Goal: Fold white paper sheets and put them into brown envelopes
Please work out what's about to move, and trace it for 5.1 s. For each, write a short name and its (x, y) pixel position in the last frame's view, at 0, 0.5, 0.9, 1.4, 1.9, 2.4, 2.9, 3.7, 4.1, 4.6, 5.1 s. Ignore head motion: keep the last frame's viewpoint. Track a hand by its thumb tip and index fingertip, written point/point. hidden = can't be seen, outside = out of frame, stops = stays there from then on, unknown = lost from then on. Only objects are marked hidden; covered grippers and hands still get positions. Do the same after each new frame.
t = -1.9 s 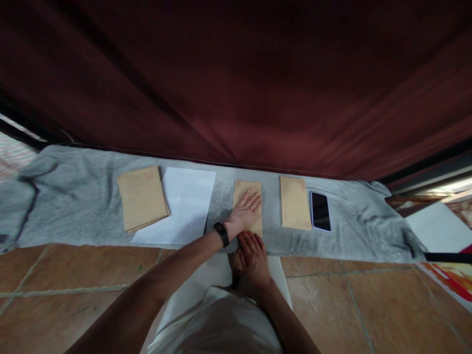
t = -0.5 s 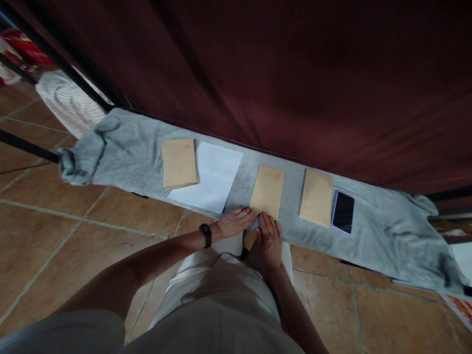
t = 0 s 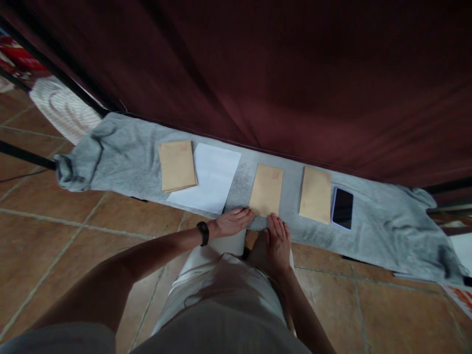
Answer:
left hand: (243, 223)/(254, 220) (243, 223)/(254, 219) (241, 222)/(254, 216) (243, 220)/(256, 215) (243, 220)/(255, 214) (250, 210)/(253, 200) (255, 209)/(252, 205) (265, 214)/(261, 211) (267, 205)/(267, 203) (269, 215)/(267, 208) (261, 208)/(257, 198)
right hand: (267, 232)/(268, 217) (258, 230)/(259, 215) (265, 229)/(266, 215) (268, 229)/(269, 215) (266, 229)/(268, 215) (267, 228)/(269, 215) (267, 228)/(269, 215) (268, 221)/(265, 211) (288, 213)/(283, 210) unknown

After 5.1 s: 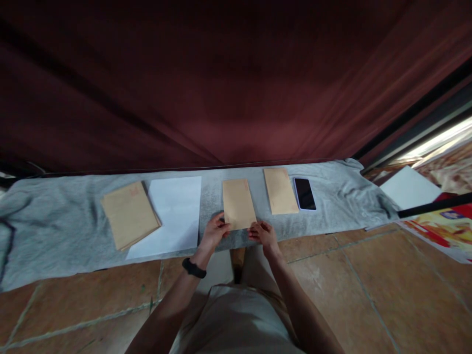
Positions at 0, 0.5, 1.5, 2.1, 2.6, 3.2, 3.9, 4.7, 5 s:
brown envelope: (238, 204) (240, 199) (280, 191) stops
left hand: (234, 225)/(229, 215) (234, 225)/(228, 216) (273, 213)/(269, 203) (275, 210)/(271, 202) (277, 210)/(272, 202) (276, 210)/(271, 199) (272, 210)/(273, 196) (270, 210)/(272, 199) (273, 211)/(277, 204)
right hand: (253, 222)/(254, 227) (254, 221)/(255, 223) (296, 211)/(295, 213) (297, 211)/(298, 209) (294, 212)/(292, 209) stops

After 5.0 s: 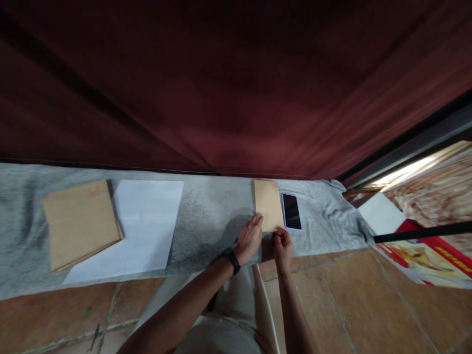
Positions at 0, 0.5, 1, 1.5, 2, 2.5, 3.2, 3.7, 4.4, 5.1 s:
white paper sheet: (140, 225) (140, 225) (140, 225) (140, 225) (142, 228) (177, 234) (217, 231) (220, 231) (221, 219) (220, 218)
left hand: (259, 229)/(264, 221) (266, 242)/(272, 233) (258, 252)/(262, 236) (173, 262)/(155, 247) (162, 266)/(163, 253) (207, 260)/(215, 245) (244, 258)/(247, 250) (210, 254)/(211, 238) (205, 234)/(207, 221) (228, 250)/(231, 234)
right hand: (278, 235)/(277, 229) (278, 236)/(277, 229) (279, 239)/(278, 232) (273, 241)/(272, 235) (273, 242)/(271, 236) (272, 243)/(270, 237) (248, 236)/(246, 230) (250, 242)/(245, 237) (249, 230)/(246, 226) (247, 231)/(242, 225)

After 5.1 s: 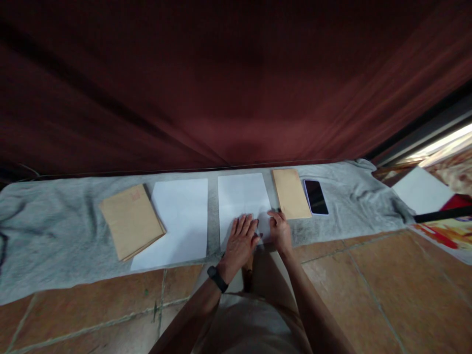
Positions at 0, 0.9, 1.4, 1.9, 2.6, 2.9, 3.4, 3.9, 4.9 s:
left hand: (257, 237)/(257, 222) (261, 253)/(262, 233) (260, 253)/(263, 233) (257, 249)/(259, 235) (239, 206)/(233, 193) (231, 196)/(224, 184) (241, 192)/(233, 180) (244, 215)/(242, 198) (251, 236)/(249, 219)
right hand: (273, 219)/(266, 213) (236, 211)/(229, 202) (244, 183)/(243, 173) (250, 217)/(249, 205) (252, 217)/(251, 204) (251, 217)/(251, 204) (252, 217)/(251, 204) (252, 218)/(251, 204) (256, 228)/(254, 214)

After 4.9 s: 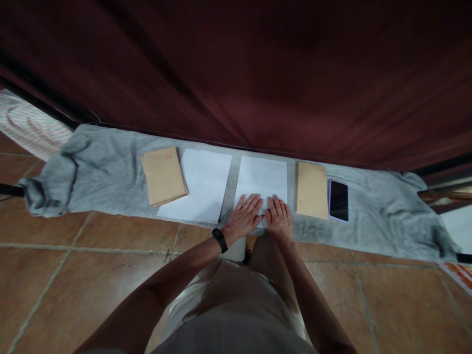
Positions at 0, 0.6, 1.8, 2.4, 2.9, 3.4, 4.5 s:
left hand: (261, 217)/(263, 202) (261, 217)/(263, 202) (267, 204)/(268, 188) (263, 183)/(260, 170) (262, 174)/(260, 162) (273, 177)/(273, 167) (259, 229)/(265, 212)
right hand: (267, 212)/(269, 199) (278, 228)/(284, 212) (268, 214)/(270, 202) (267, 214)/(270, 201) (267, 214)/(270, 200) (267, 213)/(270, 200) (270, 219)/(271, 206)

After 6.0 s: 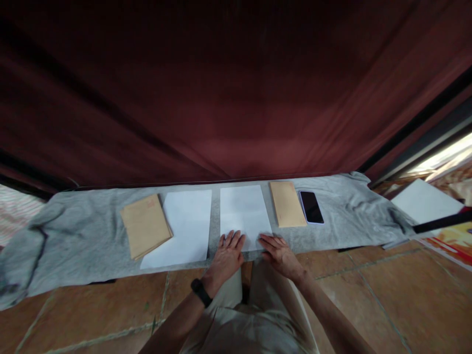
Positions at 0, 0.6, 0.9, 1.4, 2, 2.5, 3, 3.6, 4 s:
white paper sheet: (244, 216) (244, 216) (246, 215) (245, 226) (244, 222) (245, 217) (244, 214) stops
left hand: (239, 253)/(246, 238) (238, 254)/(241, 240) (228, 247)/(235, 243) (222, 257)/(233, 248) (225, 236)/(228, 237) (224, 224)/(223, 232) (224, 218)/(222, 223) (223, 211)/(221, 215) (223, 208)/(221, 211)
right hand: (265, 254)/(258, 242) (269, 247)/(261, 240) (272, 245)/(265, 243) (272, 248)/(266, 244) (270, 234)/(268, 239) (268, 220)/(268, 230) (266, 216)/(268, 222) (265, 210)/(267, 214) (264, 206)/(266, 209)

